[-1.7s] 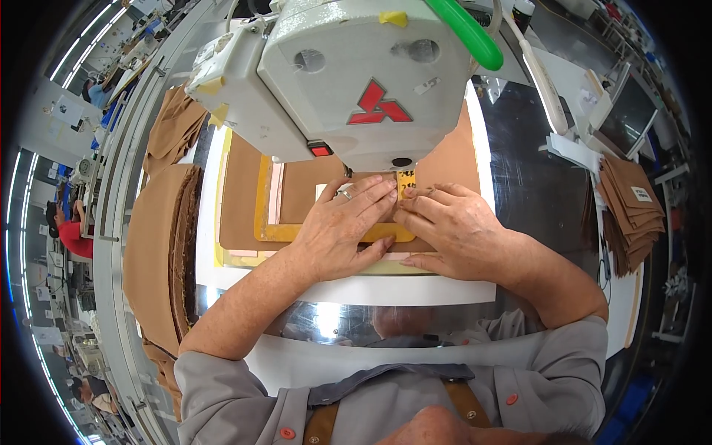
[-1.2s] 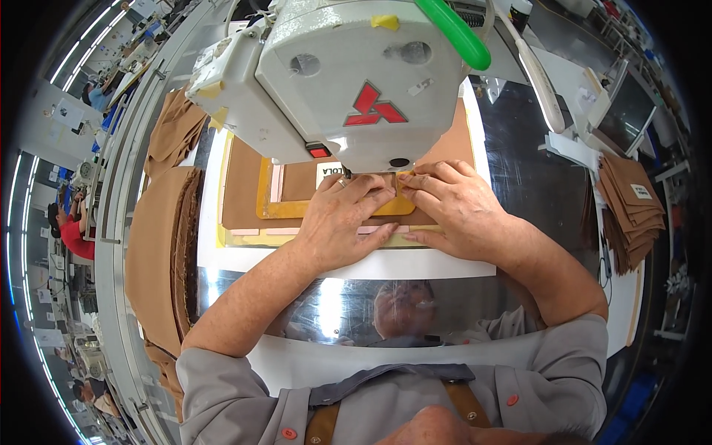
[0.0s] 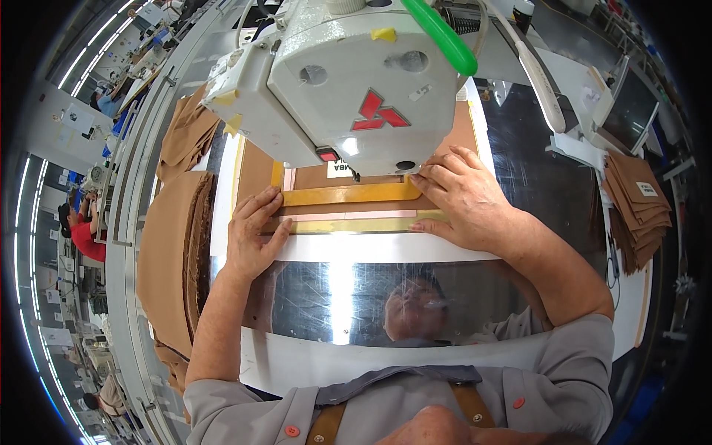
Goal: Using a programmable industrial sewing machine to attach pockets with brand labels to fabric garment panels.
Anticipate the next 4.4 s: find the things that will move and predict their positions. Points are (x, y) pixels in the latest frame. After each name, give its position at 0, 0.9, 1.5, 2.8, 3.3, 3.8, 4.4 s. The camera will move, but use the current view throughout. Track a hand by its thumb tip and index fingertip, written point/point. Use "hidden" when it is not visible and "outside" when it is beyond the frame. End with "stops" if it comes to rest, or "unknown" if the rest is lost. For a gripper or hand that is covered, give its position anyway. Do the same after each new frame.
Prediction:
brown fabric panel with labeled pocket: (343, 169) (440, 152) (444, 148) (466, 150) (469, 144) (458, 144) (460, 138)
left hand: (286, 223)/(280, 197) (377, 238)/(373, 193) (378, 234)/(373, 191) (381, 236)/(377, 193) (386, 237)/(384, 192) (334, 184)/(271, 129) (347, 174)/(283, 121)
right hand: (415, 227)/(420, 177) (497, 213)/(509, 178) (498, 206)/(510, 178) (419, 230)/(419, 180) (420, 222)/(422, 180) (417, 222)/(421, 179) (418, 214)/(422, 171)

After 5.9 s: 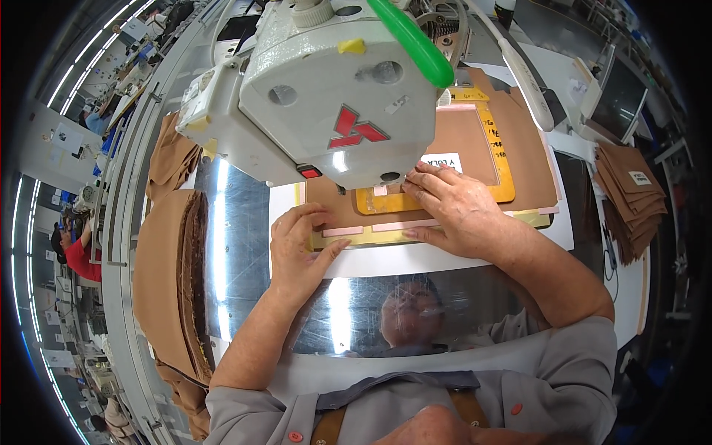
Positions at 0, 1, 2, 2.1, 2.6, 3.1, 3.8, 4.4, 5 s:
brown fabric panel with labeled pocket: (445, 147) (442, 142) (437, 139) (439, 138) (477, 229) (492, 305) (495, 320) (479, 331) (480, 340)
thread snips on a cord: hidden hidden hidden hidden hidden hidden (600, 235) (433, 279) (492, 224)
left hand: (343, 244)/(328, 220) (351, 225)/(335, 197) (352, 215)/(331, 182) (354, 213)/(335, 181) (343, 249)/(340, 241) (417, 334)/(438, 286) (454, 335)/(447, 284) (448, 347)/(451, 316) (420, 300)/(393, 272)
right hand: (409, 231)/(411, 184) (530, 180)/(542, 150) (526, 173)/(529, 152) (524, 172)/(525, 156) (544, 304)/(549, 314) (491, 418)/(500, 407) (608, 232)/(609, 225) (439, 283)/(442, 275) (483, 239)/(493, 217)

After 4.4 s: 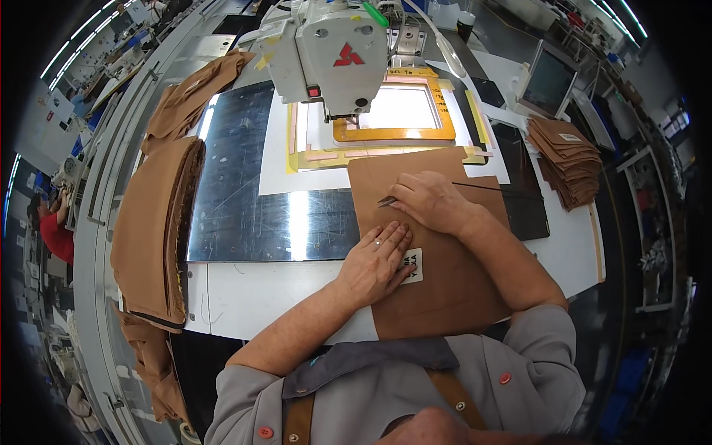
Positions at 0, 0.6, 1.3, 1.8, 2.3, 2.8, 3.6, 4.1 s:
brown fabric panel with labeled pocket: (436, 247) (439, 255) (450, 278) (449, 282) (445, 269) (384, 257) (384, 260) (452, 248)
thread snips on a cord: (392, 200) (436, 160) (404, 223) (418, 177) (531, 163) (530, 156) stops
left hand: (410, 267)/(409, 232) (382, 220)/(359, 193) (393, 269)/(389, 271) (397, 276)/(392, 272) (380, 239)/(382, 230) (269, 219)/(269, 216) (291, 268)/(305, 244) (344, 279)/(357, 264)
right hand: (397, 206)/(399, 196) (429, 170)/(437, 156) (407, 227)/(413, 217) (418, 191)/(421, 178) (527, 168)/(534, 150) (508, 268)/(513, 246) (474, 310)/(497, 288) (532, 242)/(538, 244)

